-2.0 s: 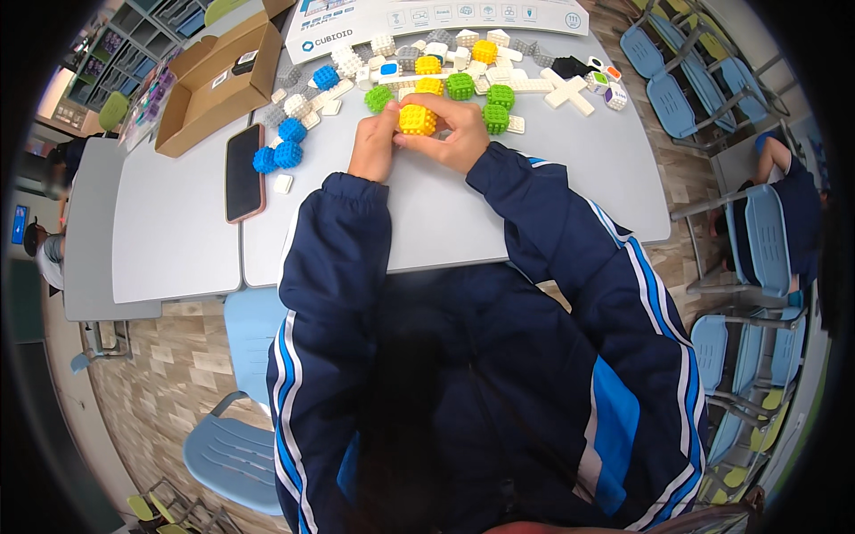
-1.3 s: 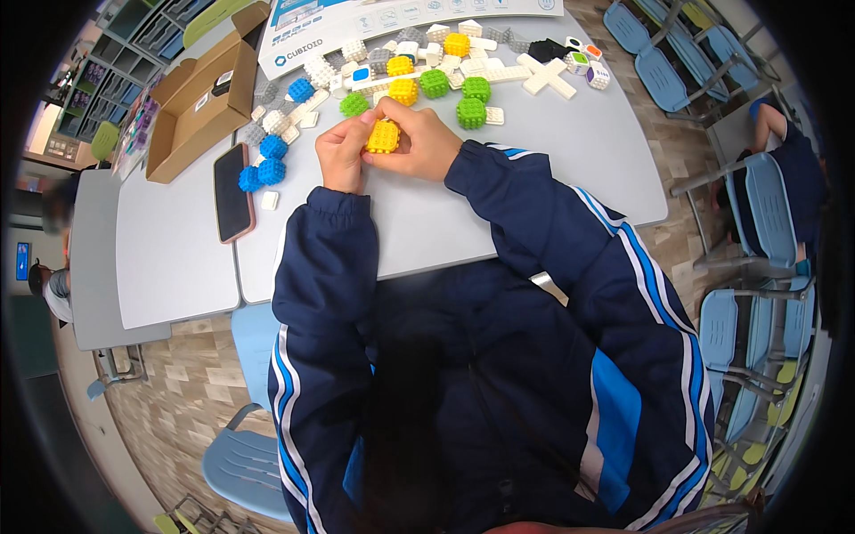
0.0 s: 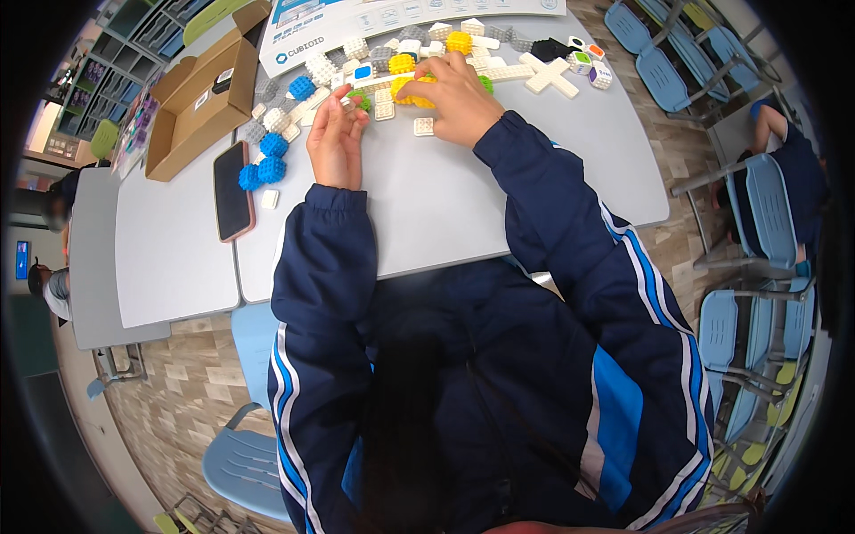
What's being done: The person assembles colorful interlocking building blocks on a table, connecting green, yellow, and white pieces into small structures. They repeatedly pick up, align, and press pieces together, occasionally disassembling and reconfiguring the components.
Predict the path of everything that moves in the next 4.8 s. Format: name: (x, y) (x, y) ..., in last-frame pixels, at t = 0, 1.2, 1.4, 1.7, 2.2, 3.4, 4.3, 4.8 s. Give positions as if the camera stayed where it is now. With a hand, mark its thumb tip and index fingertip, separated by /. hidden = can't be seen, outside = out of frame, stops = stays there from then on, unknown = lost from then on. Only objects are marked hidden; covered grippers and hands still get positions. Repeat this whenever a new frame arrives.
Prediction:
yellow studded cube: (423, 92) hidden hidden hidden (443, 110) stops
white and blue Cubroid box: (407, 17) (407, 17) (407, 17) (407, 17) (407, 17) (407, 17) (402, 7) (397, 4)
left hand: (332, 101)/(346, 88) (357, 124)/(338, 111) (358, 130)/(337, 111) (353, 130)/(335, 108) (300, 167)/(274, 137) (306, 108)/(302, 87) (293, 66)/(288, 48) (303, 74)/(290, 51)
right hand: (439, 111)/(404, 96) (402, 125)/(399, 101) (402, 125)/(397, 98) (391, 137)/(382, 114) (412, 151)/(388, 119) (327, 102)/(319, 81) (399, 24)/(382, 9) (462, 15)/outside

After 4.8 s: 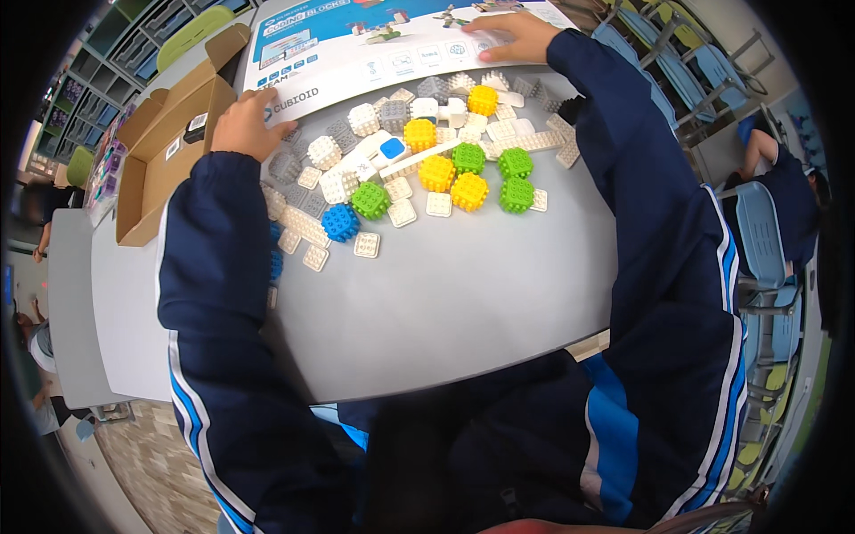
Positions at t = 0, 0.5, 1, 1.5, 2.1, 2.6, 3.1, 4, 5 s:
white and blue Cubroid box: (401, 40) (394, 53) (400, 55) (400, 63) (397, 48) (405, 49) stops
gray studded cube: (283, 168) (283, 168) (283, 168) (283, 168) (283, 168) (282, 162) (259, 144) (268, 129) (266, 130)
gray studded cube: (433, 89) (433, 89) (433, 89) (433, 89) (433, 89) (433, 89) (437, 91) (294, 112) (289, 124)
left hand: (290, 127)/(273, 96) (279, 115)/(271, 89) (288, 107)/(267, 103) (291, 105)/(275, 97) (264, 114)/(252, 103) (283, 179)/(267, 157) (263, 156)/(253, 135) (263, 143)/(253, 123) (271, 142)/(262, 119)
right hand: (477, 58)/(459, 27) (499, 61)/(483, 32) (483, 61)/(470, 33) (478, 53)/(472, 40) (484, 48)/(476, 27) (355, 155)/(339, 129) (439, 80)/(418, 68) (312, 110)/(292, 100) (302, 117)/(287, 112)

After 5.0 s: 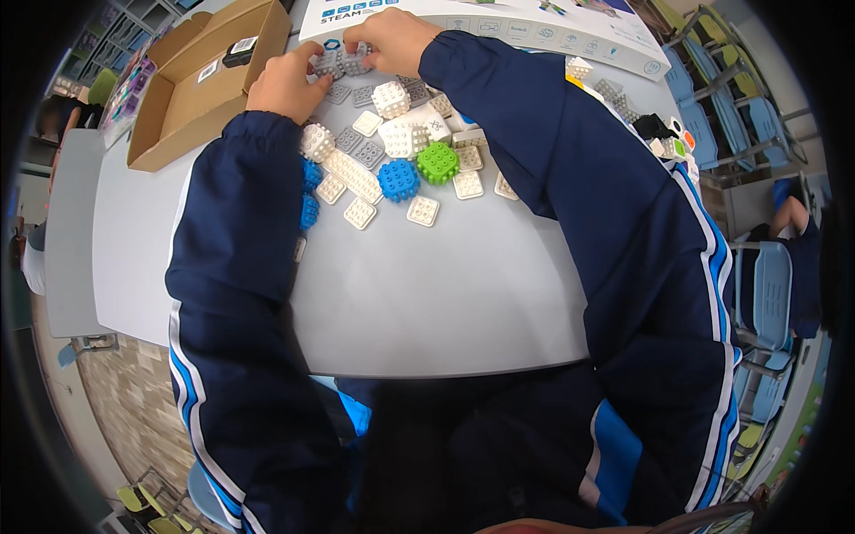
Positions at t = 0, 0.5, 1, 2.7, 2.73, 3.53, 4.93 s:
gray studded cube: (415, 89) (415, 89) (415, 89) (397, 56) (396, 57) hidden (384, 52)
gray studded cube: hidden hidden hidden (275, 145) (275, 145) (273, 121) (419, 47)
left hand: (327, 77)/(321, 51) (329, 76)/(321, 51) (323, 74)/(304, 48) (278, 149)/(265, 125) (280, 150)/(267, 124) (280, 143)/(258, 114) (285, 142)/(288, 127)
right hand: (367, 58)/(351, 49) (370, 57)/(350, 46) (370, 45)/(350, 29) (403, 55)/(394, 44) (401, 56)/(392, 44) (286, 129)/(270, 96) (430, 51)/(426, 33)

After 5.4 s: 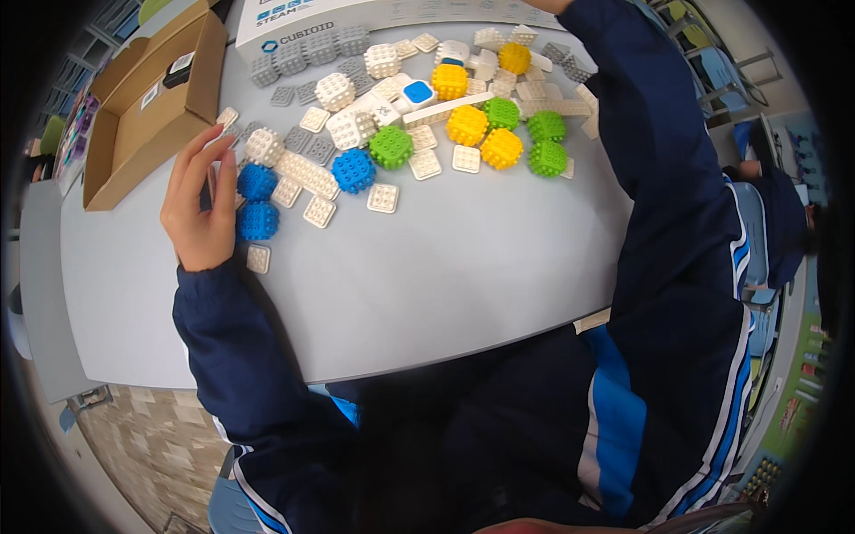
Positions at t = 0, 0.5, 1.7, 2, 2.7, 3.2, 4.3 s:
white studded cube: (265, 147) (265, 147) (265, 147) (265, 147) (265, 147) (265, 147) (276, 92)
left hand: (228, 156)/(227, 139) (248, 108)/(279, 78) (279, 83)/(312, 58) (239, 75)/(236, 62) (285, 74)/(243, 76) (281, 76)/(239, 72) (277, 106)/(291, 70)
right hand: outside (566, 55)/(551, 29) (543, 66)/(527, 39) (407, 42)/(383, 39) (355, 47)/(328, 48) (360, 39)/(335, 41) (393, 73)/(391, 47)

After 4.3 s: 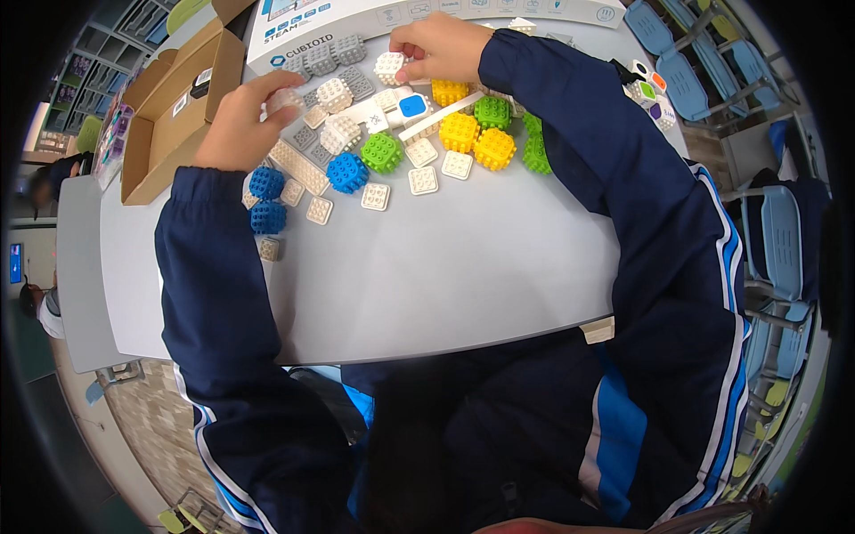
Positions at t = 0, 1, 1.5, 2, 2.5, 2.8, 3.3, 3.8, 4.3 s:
white studded cube: (283, 104) (297, 90) (390, 40) (383, 41) (388, 40) stops
white studded cube: (334, 95) (328, 81) (414, 36) (411, 34) (418, 35) stops
white studded cube: (391, 68) (419, 40) (446, 31) (443, 30) (447, 31) (450, 30) (454, 35) (448, 36) (445, 40)
left hand: (287, 116)/(298, 83) (298, 90)/(339, 68) (396, 46)/(427, 27) (386, 50)/(395, 16) (387, 45)/(392, 14) (386, 47)/(393, 19) (387, 56)/(390, 36) stops
right hand: (397, 78)/(395, 52) (435, 46)/(430, 30) (466, 31)/(448, 14) (454, 36)/(441, 14) (450, 34)/(428, 17) (453, 39)/(438, 15) (469, 30)/(459, 26) (462, 38)/(452, 27) (456, 33)/(443, 24)

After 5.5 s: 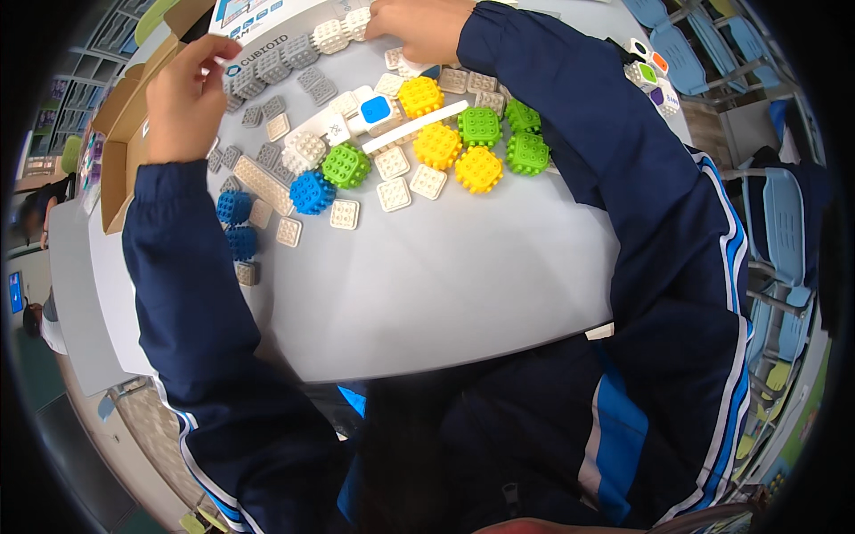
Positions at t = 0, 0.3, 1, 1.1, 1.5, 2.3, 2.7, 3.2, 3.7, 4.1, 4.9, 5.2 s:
white studded cube: (303, 152) (303, 152) (303, 152) (303, 152) (303, 152) (300, 158) (294, 100) outside (441, 6) (434, 5) (431, 6) (426, 5)
left hand: (216, 72)/(231, 52) (197, 132)/(225, 110) (253, 191)/(261, 166) (259, 202)/(258, 173) (265, 184)/(260, 167) (443, 302)/(451, 295) (438, 302)/(448, 293) (435, 305)/(443, 295) (435, 303)/(443, 294) (434, 303)/(441, 292) (430, 299)/(442, 289) (430, 298)/(443, 288)
right hand: (400, 48)/(387, 42) (390, 40)/(377, 35) (482, 64)/(462, 50) (482, 73)/(465, 58) (340, 135)/(312, 119) (314, 163)/(280, 142) (314, 101)/(277, 91) outside (442, 9)/outside (440, 8)/outside (457, 23)/(416, 19) (471, 0)/outside

